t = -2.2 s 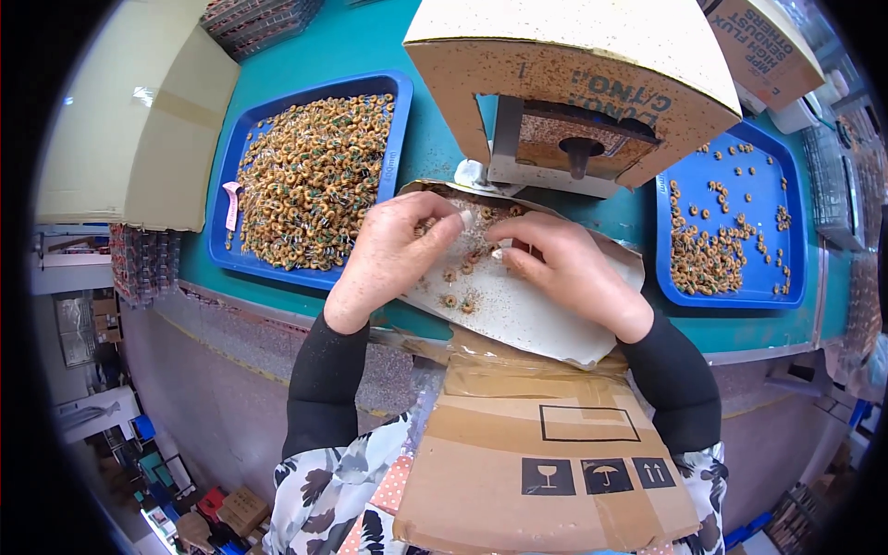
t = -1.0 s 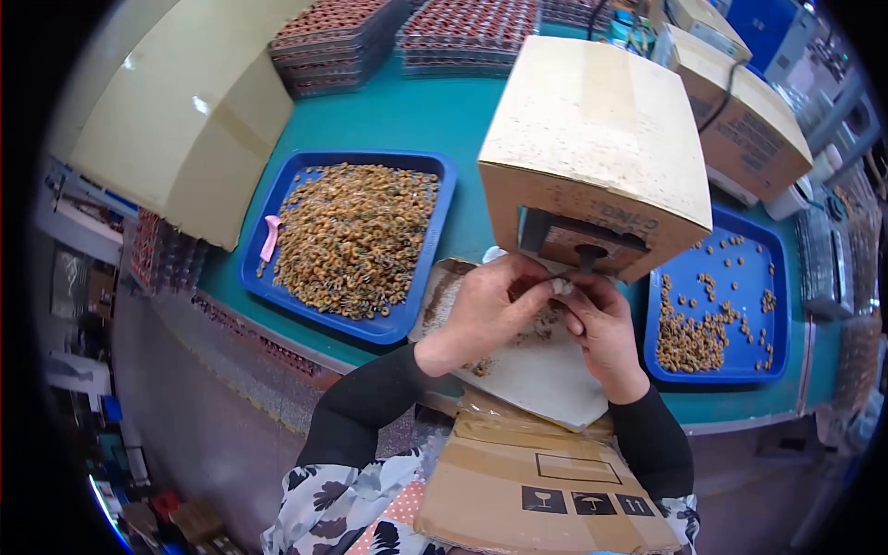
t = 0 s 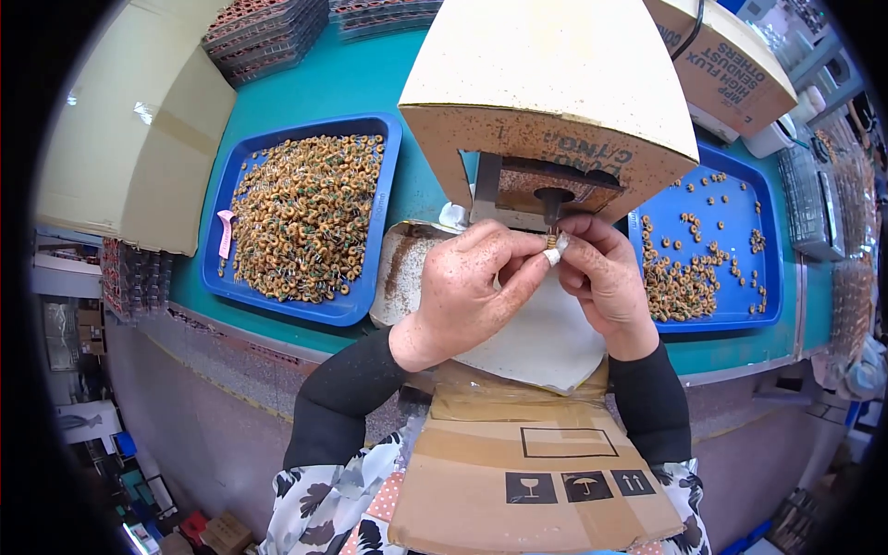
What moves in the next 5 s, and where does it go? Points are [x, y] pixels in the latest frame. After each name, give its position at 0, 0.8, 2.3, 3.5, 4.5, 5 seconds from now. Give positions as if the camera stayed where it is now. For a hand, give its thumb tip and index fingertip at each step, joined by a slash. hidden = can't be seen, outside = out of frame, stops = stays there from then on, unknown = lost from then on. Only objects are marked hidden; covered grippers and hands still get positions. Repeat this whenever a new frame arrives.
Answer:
stack of small orange rings: hidden hidden hidden hidden [526, 247] [546, 245]
left hand: [540, 262]/[540, 248] [536, 249]/[533, 241] [541, 256]/[528, 249] [512, 270]/[505, 259] [514, 258]/[503, 250] [536, 266]/[536, 251]
right hand: [563, 237]/[554, 231] [563, 236]/[558, 221] [559, 238]/[551, 231] [549, 233]/[518, 236] [542, 253]/[533, 241] [559, 245]/[551, 235]

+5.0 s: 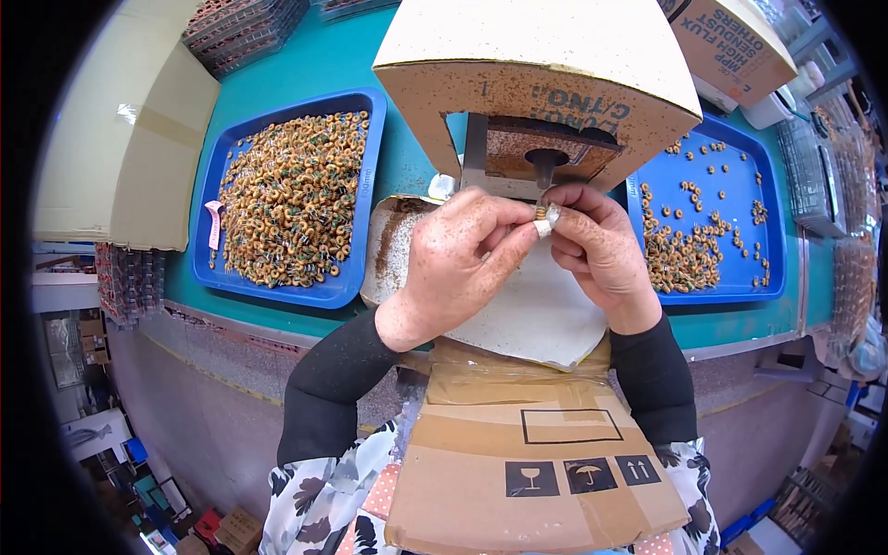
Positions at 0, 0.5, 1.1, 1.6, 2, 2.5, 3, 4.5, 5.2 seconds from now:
left hand: [531, 234]/[530, 218] [536, 224]/[532, 214] [533, 219]/[532, 208] [535, 222]/[533, 211] [531, 225]/[528, 212] [530, 218]/[524, 208] [526, 224]/[520, 214] [509, 241]/[503, 235] [515, 237]/[510, 220]
right hand: [555, 212]/[546, 202] [561, 206]/[553, 197] [558, 206]/[552, 189] [560, 205]/[552, 195] [554, 207]/[549, 193] [555, 206]/[550, 189] [551, 209]/[548, 200] [539, 201]/[501, 214] [541, 217]/[532, 199]

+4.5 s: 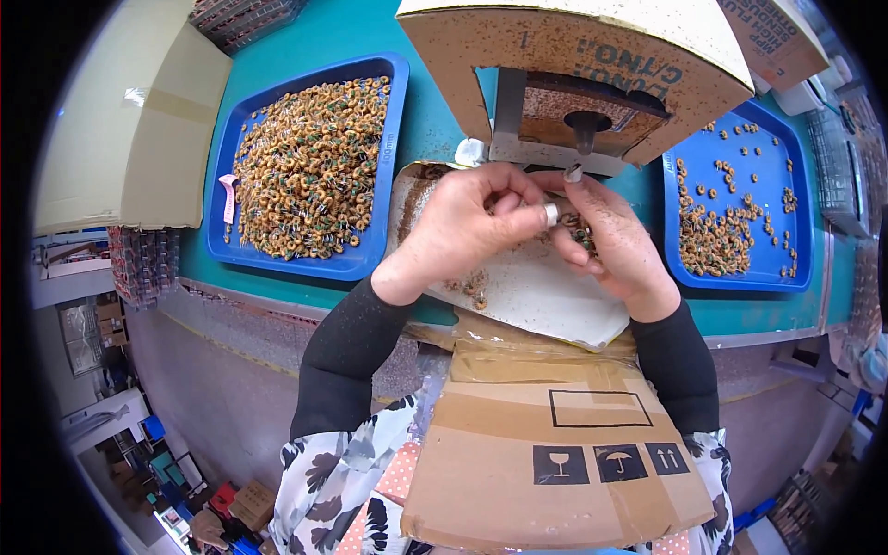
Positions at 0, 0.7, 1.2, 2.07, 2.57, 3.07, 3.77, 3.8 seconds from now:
stack of small orange rings: hidden [562, 189] [581, 180] [583, 175] [582, 170] [581, 169] hidden hidden
left hand: [543, 213]/[536, 207] [551, 209]/[546, 190] [569, 204]/[568, 188] [570, 199]/[567, 190] [567, 192]/[562, 183] [570, 193]/[558, 185] [568, 209]/[566, 192] [569, 212]/[568, 192]
right hand: [576, 172]/[534, 184] [578, 189]/[568, 170] [591, 179]/[584, 166] [596, 177]/[588, 169] [595, 174]/[586, 162] [595, 173]/[586, 162] [596, 163]/[553, 163] [597, 161]/[552, 162]

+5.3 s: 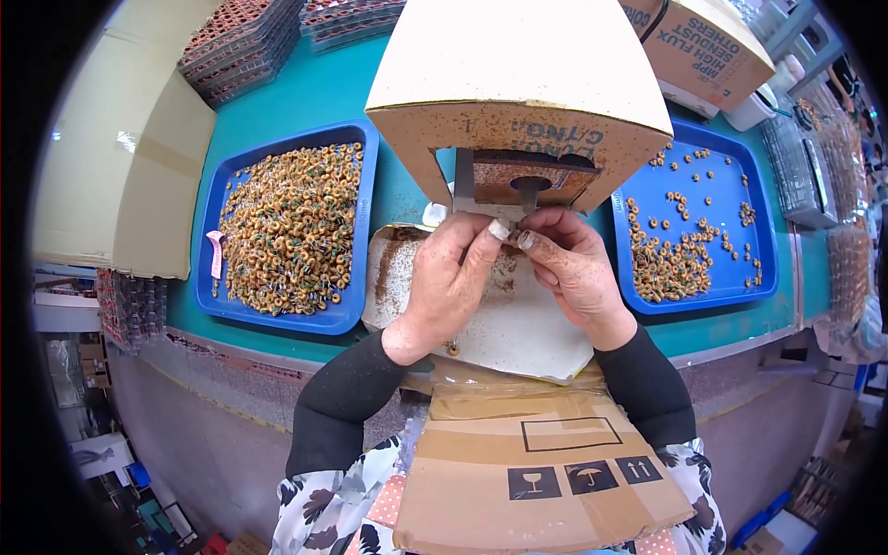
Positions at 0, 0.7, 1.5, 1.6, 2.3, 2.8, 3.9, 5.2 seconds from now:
stack of small orange rings: [513, 236] [528, 231] [533, 218] [533, 219] [527, 224] [529, 219] hidden hidden
left hand: [505, 237]/[498, 229] [517, 254]/[514, 240] [521, 241]/[515, 231] stops
right hand: [528, 240]/[525, 222] [540, 232]/[531, 219] [546, 223]/[537, 211] [547, 222]/[537, 212] [542, 224]/[535, 218] [541, 225]/[535, 211] [544, 218]/[511, 223] [539, 233]/[531, 225]

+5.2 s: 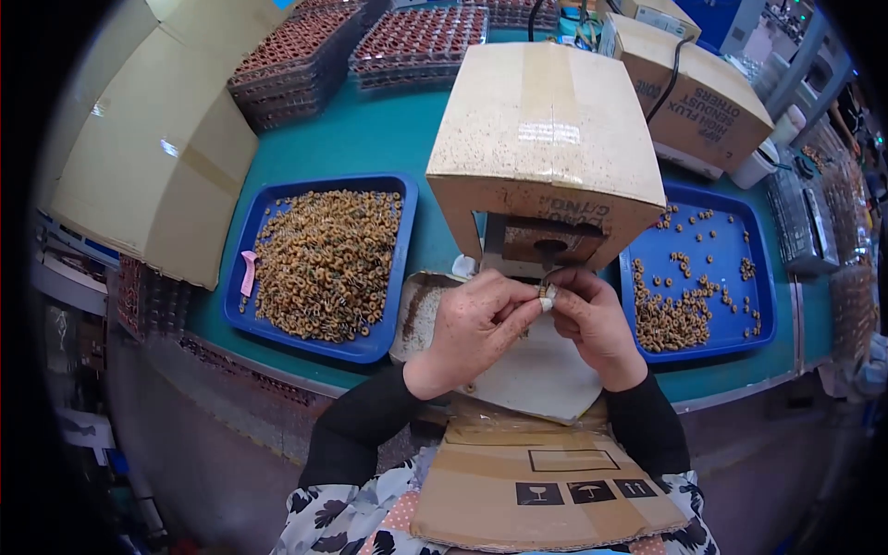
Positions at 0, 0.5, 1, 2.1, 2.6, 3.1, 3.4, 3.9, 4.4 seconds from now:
left hand: [537, 307]/[532, 296] [541, 303]/[539, 293] [540, 298]/[535, 290] [536, 295]/[527, 291] [541, 302]/[526, 295] [524, 310]/[536, 302] [552, 343]/[553, 325] [520, 309]/[511, 292] [528, 320]/[512, 302]
right hand: [554, 291]/[547, 283] [558, 287]/[556, 277] [560, 282]/[555, 275] [556, 283]/[553, 277] [555, 285]/[552, 279] [566, 271]/[538, 268] [565, 271]/[524, 276] [539, 297]/[531, 294] [538, 303]/[528, 294]

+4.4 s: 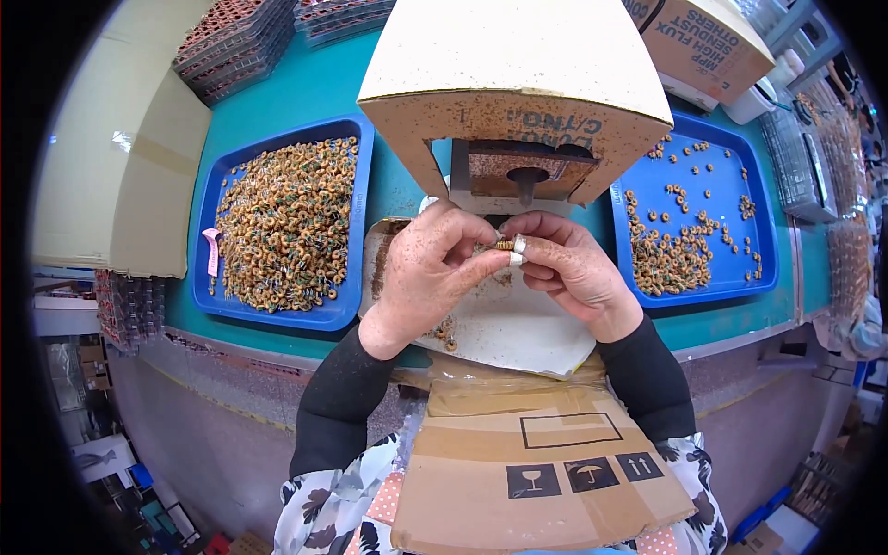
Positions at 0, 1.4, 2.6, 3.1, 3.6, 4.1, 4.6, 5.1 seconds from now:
stack of small orange rings: [505, 246] [529, 221] [525, 217] [526, 215] hidden hidden hidden hidden
left hand: [508, 262]/[488, 242] [520, 242]/[517, 230] [515, 237]/[510, 230] [516, 237]/[509, 231] [471, 219]/[490, 213] [525, 273]/[520, 257] [501, 251]/[489, 237] [512, 251]/[511, 236]
right hand: [518, 242]/[506, 232] [541, 220]/[535, 207] [539, 219]/[533, 205] [540, 219]/[532, 205] [546, 207]/[520, 201] [555, 201]/[509, 200] [528, 231]/[513, 225] [536, 227]/[527, 209]

